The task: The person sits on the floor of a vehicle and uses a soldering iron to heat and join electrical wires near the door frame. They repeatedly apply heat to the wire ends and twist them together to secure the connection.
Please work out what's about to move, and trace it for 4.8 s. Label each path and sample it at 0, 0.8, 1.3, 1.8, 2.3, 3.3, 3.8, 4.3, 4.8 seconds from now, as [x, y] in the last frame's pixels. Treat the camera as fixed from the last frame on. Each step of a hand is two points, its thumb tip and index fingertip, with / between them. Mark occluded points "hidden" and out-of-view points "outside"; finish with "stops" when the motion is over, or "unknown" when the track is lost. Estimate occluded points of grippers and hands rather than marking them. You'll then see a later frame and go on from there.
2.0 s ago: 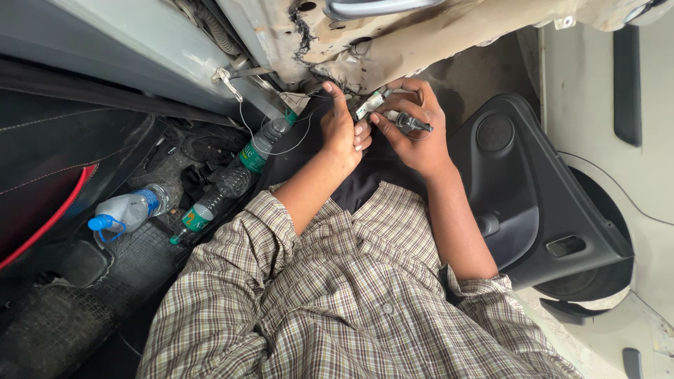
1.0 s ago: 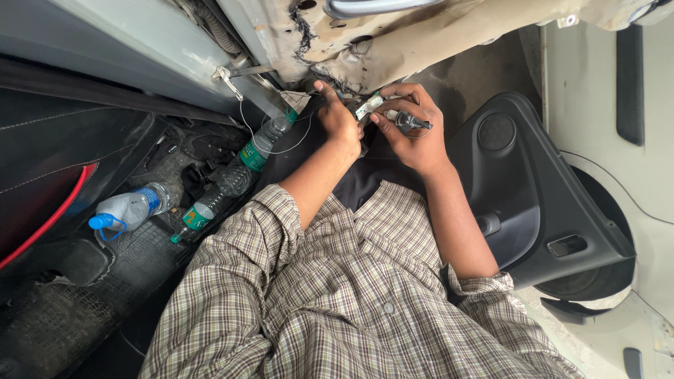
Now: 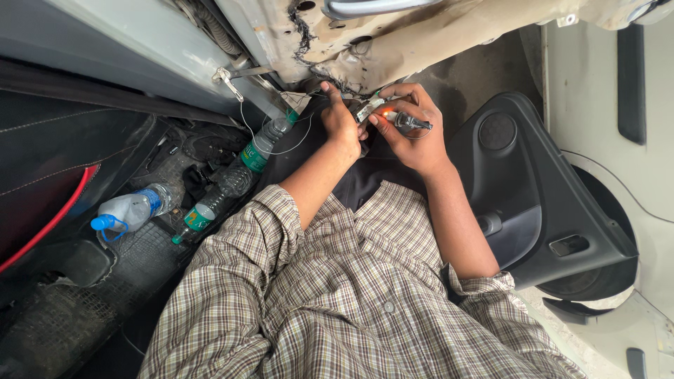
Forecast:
left hand: [322, 81]/[352, 108] [329, 79]/[355, 102] [323, 81]/[355, 105] [330, 75]/[352, 101] [359, 82]/[363, 100] [345, 81]/[358, 105] stops

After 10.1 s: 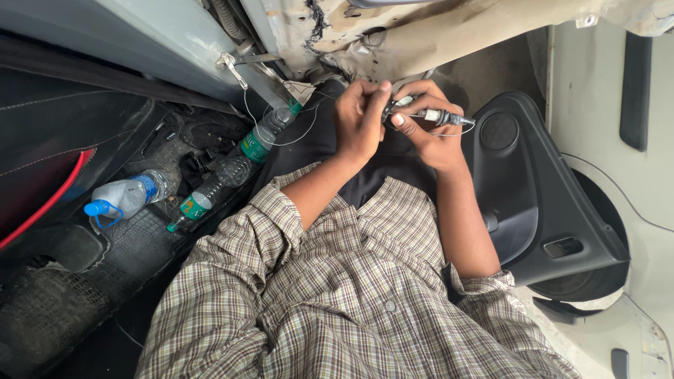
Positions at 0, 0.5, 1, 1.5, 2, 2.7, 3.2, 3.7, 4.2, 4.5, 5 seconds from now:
left hand: [385, 88]/[382, 101] [386, 84]/[391, 93] [382, 83]/[386, 91] [385, 83]/[385, 93] [383, 84]/[388, 87] [381, 84]/[393, 96] [381, 83]/[391, 93] stops

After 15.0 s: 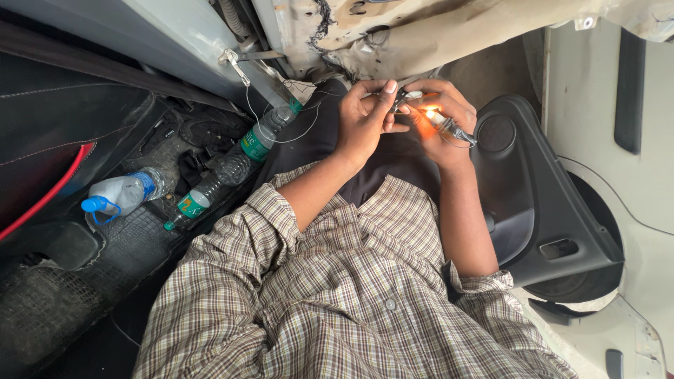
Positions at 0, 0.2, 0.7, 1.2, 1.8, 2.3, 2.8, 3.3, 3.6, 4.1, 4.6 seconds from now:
left hand: [392, 87]/[392, 90] [392, 86]/[392, 89] [391, 86]/[391, 89] [390, 85]/[392, 88] [390, 85]/[395, 89] [389, 85]/[390, 89] [391, 85]/[392, 88] [393, 85]/[396, 92] [395, 86]/[399, 92] [394, 86]/[404, 80] [399, 97]/[398, 78]

